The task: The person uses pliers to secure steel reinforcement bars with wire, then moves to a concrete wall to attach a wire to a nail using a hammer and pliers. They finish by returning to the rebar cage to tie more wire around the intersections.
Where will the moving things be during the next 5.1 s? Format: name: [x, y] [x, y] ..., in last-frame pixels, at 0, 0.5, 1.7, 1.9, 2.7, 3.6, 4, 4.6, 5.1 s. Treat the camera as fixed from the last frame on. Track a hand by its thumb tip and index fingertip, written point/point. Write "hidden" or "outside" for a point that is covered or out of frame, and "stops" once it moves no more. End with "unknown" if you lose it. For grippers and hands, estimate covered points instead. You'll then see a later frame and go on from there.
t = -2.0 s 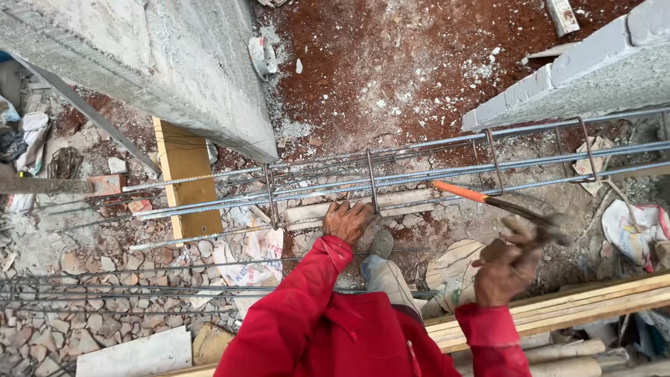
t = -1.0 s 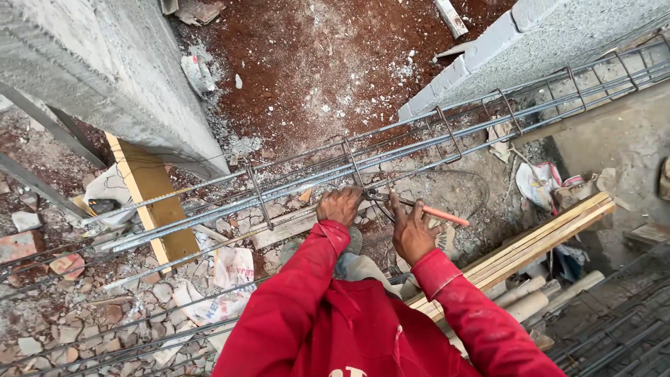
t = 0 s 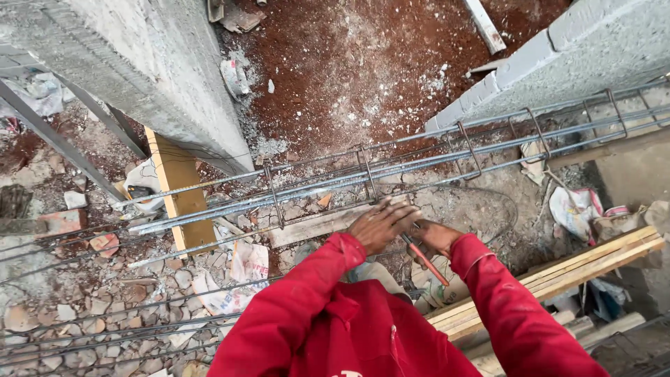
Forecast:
orange-handled pliers: [410, 244] [420, 243] [405, 230] [387, 226] [392, 233] [402, 240] [343, 231] [383, 358] [379, 256]
short piece of tie wire: hidden hidden hidden hidden hidden hidden hidden outside [263, 283]
left hand: [386, 227]/[416, 217] [403, 238]/[424, 223] [370, 237]/[393, 219] [410, 264]/[431, 251] [436, 250]/[447, 245] [390, 258]/[377, 228] [331, 226]/[338, 211] outside [269, 287]/[262, 275]
right hand: [411, 230]/[410, 233] [419, 236]/[423, 240] [419, 254]/[422, 238] [413, 273]/[412, 275] [422, 275]/[430, 268] [416, 269]/[411, 267] [358, 233]/[361, 237] [350, 218]/[322, 203] [383, 236]/[367, 223]

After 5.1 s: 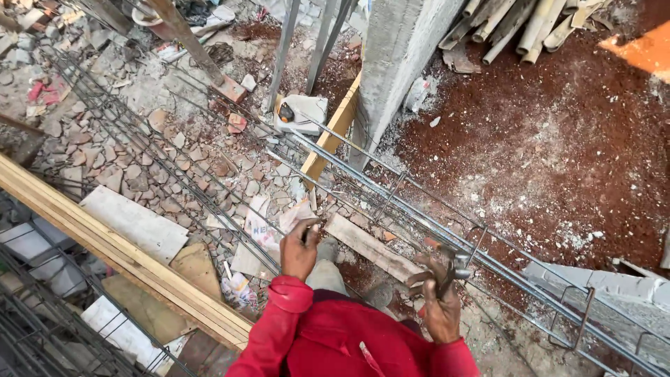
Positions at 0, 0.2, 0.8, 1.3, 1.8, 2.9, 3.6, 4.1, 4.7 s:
orange-handled pliers: [442, 270] [432, 258] [408, 243] [394, 255] stops
long thin tie wire: [333, 106] [333, 106] [333, 106] [333, 106] [333, 106] [333, 106] [333, 106] [345, 116] [355, 124]
short piece of tie wire: [312, 223] [319, 212] [327, 208] [317, 208] [321, 211] hidden hidden hidden hidden
left hand: [313, 230]/[316, 217] [321, 218]/[321, 210] [324, 210]/[325, 206] [296, 223]/[301, 213] [316, 224]/[319, 219] [336, 144]/[340, 111] [346, 132]/[339, 110] [340, 137]/[340, 117] [345, 135]/[337, 119]
right hand: [428, 281]/[425, 260] [423, 269]/[421, 251] [395, 243]/[397, 233] [330, 205]/[331, 194] [315, 208]/[326, 209] [356, 127]/[355, 125] [356, 130]/[356, 130] [347, 125]/[351, 129] [353, 119]/[357, 123]

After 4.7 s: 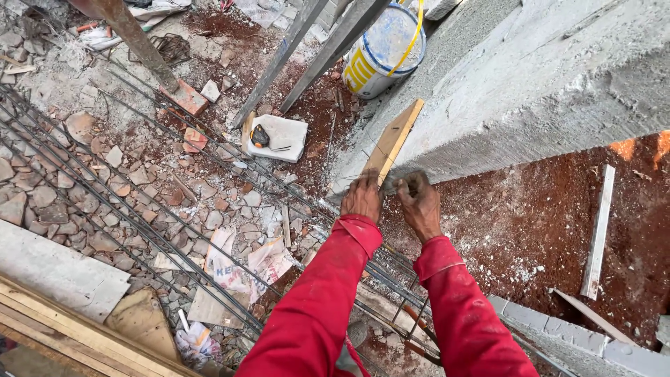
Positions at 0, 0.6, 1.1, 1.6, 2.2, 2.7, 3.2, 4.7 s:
long thin tie wire: [400, 182] outside outside outside outside outside outside outside
left hand: [382, 188]/[372, 168] [389, 177]/[374, 141] outside outside outside outside outside outside
right hand: [401, 179]/[403, 182] outside outside outside outside outside outside outside

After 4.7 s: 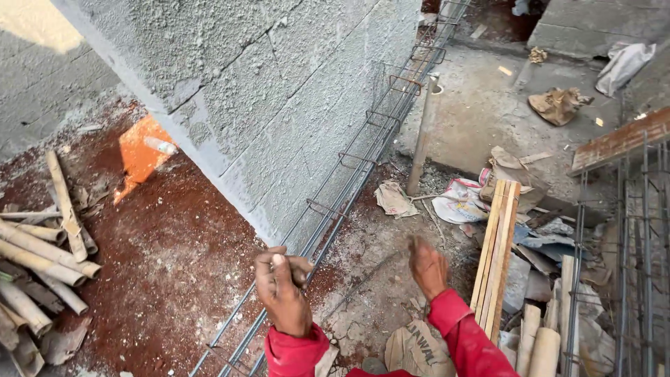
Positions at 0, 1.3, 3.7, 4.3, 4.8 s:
long thin tie wire: [351, 254] [243, 318] [229, 350] [216, 363] [218, 359]
left hand: [278, 256]/[284, 249] outside outside outside outside
right hand: [414, 241]/[411, 235] [434, 235]/[432, 224] [228, 345]/[232, 338] [225, 346]/[228, 341] [229, 338]/[233, 333]

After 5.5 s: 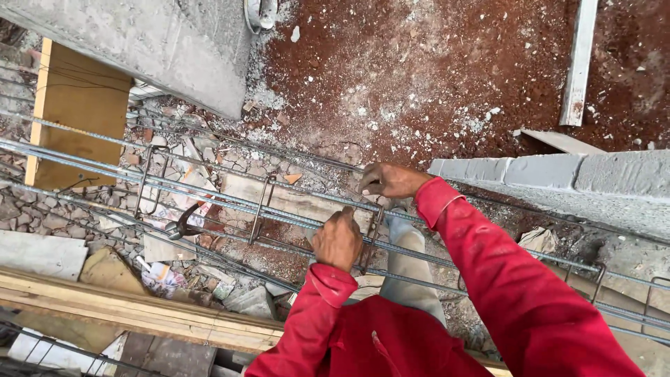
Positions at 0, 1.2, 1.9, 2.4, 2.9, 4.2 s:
long thin tie wire: [361, 197] [367, 214] [368, 214] [369, 216] stops
left hand: [351, 227]/[348, 211] [364, 227]/[354, 218] [364, 230]/[361, 229] [362, 233]/[362, 227] [363, 234]/[365, 229] [367, 224]/[365, 228]
right hand: [365, 194]/[360, 193] [375, 204]/[375, 202] [378, 206]/[374, 204] [379, 206]/[375, 205] [380, 206]/[380, 202] [384, 236]/[377, 224]

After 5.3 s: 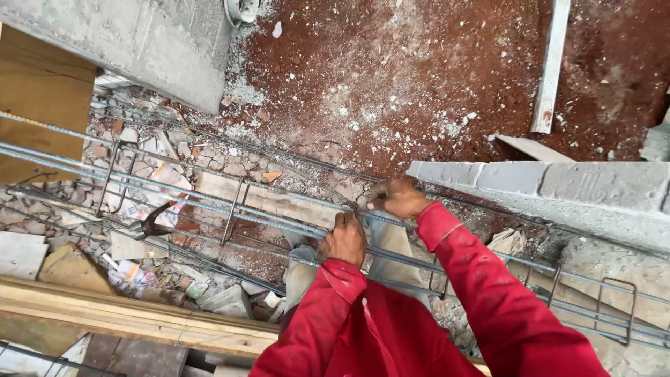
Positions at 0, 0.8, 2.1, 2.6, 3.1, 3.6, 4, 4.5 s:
orange-handled pliers: [153, 222] [153, 222] [153, 222] [141, 267] [82, 324] [432, 256] [434, 238] [409, 193]
left hand: [357, 224]/[351, 218] [351, 224]/[351, 223] [192, 219]/[177, 207] [168, 247]/[167, 240] [121, 282]/[121, 266] [358, 226]/[347, 211] [359, 209]/[353, 199] [352, 206]/[349, 188]
right hand: [373, 204]/[369, 202] [362, 204]/[363, 203] [379, 204]/[370, 200] [366, 203]/[368, 212] [268, 302]/[264, 235] [441, 280]/[440, 274] [461, 243]/[441, 215] [433, 196]/[406, 178]

